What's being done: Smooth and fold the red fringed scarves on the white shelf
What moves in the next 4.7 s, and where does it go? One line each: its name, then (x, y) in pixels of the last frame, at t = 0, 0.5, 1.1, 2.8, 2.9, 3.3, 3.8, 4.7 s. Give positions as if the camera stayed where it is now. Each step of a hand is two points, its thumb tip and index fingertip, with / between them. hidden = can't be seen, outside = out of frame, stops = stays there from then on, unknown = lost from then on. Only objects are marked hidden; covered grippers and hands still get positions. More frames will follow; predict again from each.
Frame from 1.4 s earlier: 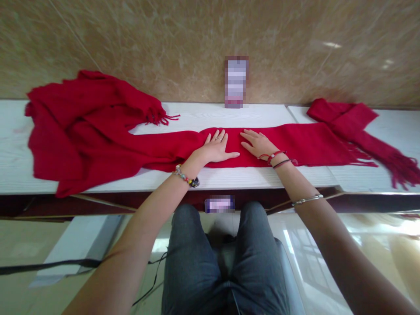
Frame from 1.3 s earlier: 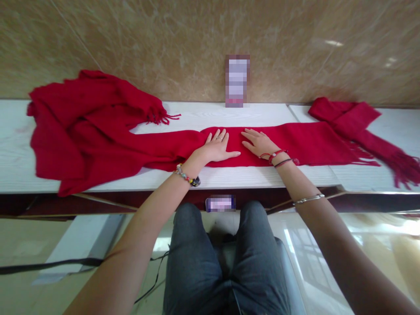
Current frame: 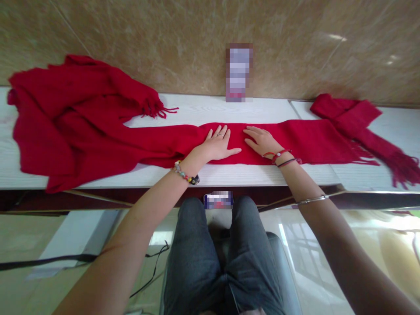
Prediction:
left hand: (242, 150)/(229, 129) (241, 150)/(229, 129) (225, 136)/(216, 124) (178, 134)/(183, 134) unknown
right hand: (245, 140)/(241, 132) (244, 140)/(240, 132) (239, 146)/(234, 131) (218, 145)/(214, 135) (218, 145)/(214, 135) stops

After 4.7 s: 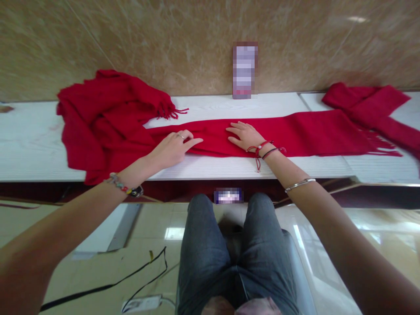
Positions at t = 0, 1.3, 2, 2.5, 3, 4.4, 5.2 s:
left hand: (184, 147)/(201, 140) (169, 151)/(173, 133) (167, 149)/(170, 128) (165, 147)/(175, 137) (157, 146)/(164, 143) (156, 155)/(160, 154) (177, 159)/(184, 160)
right hand: (228, 139)/(225, 130) (230, 138)/(226, 130) (229, 139)/(223, 131) (207, 156)/(200, 153) (218, 151)/(201, 149) (215, 158)/(217, 159) (216, 160)/(217, 163)

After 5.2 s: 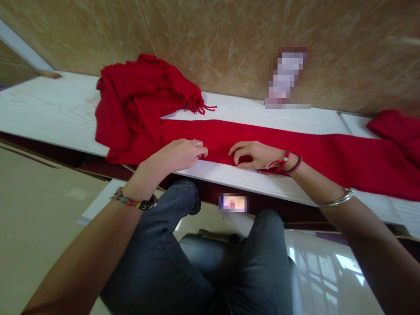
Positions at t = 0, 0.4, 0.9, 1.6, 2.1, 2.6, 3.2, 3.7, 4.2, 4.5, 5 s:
left hand: (197, 155)/(203, 158) (196, 157)/(202, 160) (218, 153)/(220, 141) (223, 146)/(227, 136) (225, 145)/(228, 134) (233, 146)/(235, 135) (234, 147)/(235, 134) (234, 147)/(235, 135) (243, 141)/(244, 128) (244, 142)/(244, 132) (243, 142)/(243, 132)
right hand: (237, 166)/(237, 169) (238, 166)/(240, 169) (231, 161)/(229, 140) (232, 160)/(232, 139) (251, 159)/(251, 141) (238, 153)/(240, 138) (255, 149)/(258, 135) (282, 154)/(282, 141) (255, 144)/(259, 131) (276, 146)/(277, 134) (254, 139)/(255, 127)

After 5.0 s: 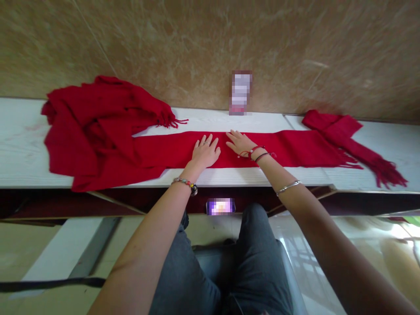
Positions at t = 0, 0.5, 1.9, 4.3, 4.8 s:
right hand: (226, 143)/(225, 134) (269, 140)/(270, 133) (255, 150)/(251, 140) (224, 147)/(221, 139) (224, 148)/(221, 140)

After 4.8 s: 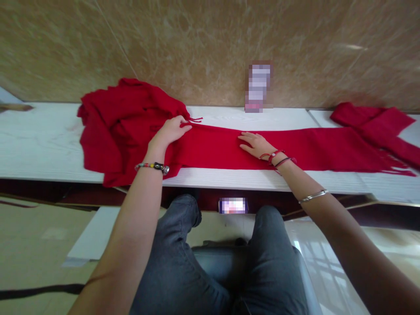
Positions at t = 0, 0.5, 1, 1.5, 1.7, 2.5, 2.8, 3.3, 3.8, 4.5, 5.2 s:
left hand: (190, 128)/(187, 127) (198, 142)/(202, 134) (159, 165)/(173, 152) (154, 169)/(161, 158) (163, 167)/(176, 154) (175, 164)/(183, 160) (174, 159)/(181, 154) (172, 163)/(178, 163) (175, 165)/(187, 161) (175, 166)/(190, 164) (182, 170)/(194, 167)
right hand: (239, 146)/(236, 138) (240, 146)/(236, 138) (239, 146)/(235, 138) (239, 146)/(235, 138) (239, 146)/(235, 139) (238, 146)/(235, 138) (239, 146)/(235, 138) (239, 146)/(236, 138) (231, 158)/(224, 144) (232, 161)/(224, 150) (228, 170)/(220, 170)

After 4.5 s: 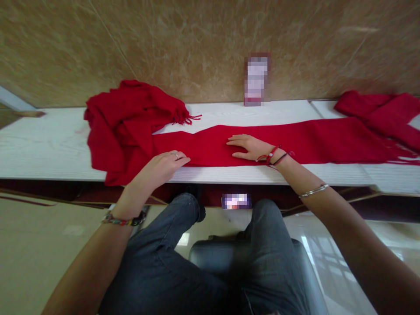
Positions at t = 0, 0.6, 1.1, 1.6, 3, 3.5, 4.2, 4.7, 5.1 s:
left hand: (174, 163)/(189, 161) (181, 166)/(194, 164) (188, 164)/(195, 160) (189, 167)/(195, 161) (188, 168)/(195, 161) stops
right hand: (230, 157)/(223, 146) (227, 166)/(218, 166) (193, 124)/(194, 128) unknown

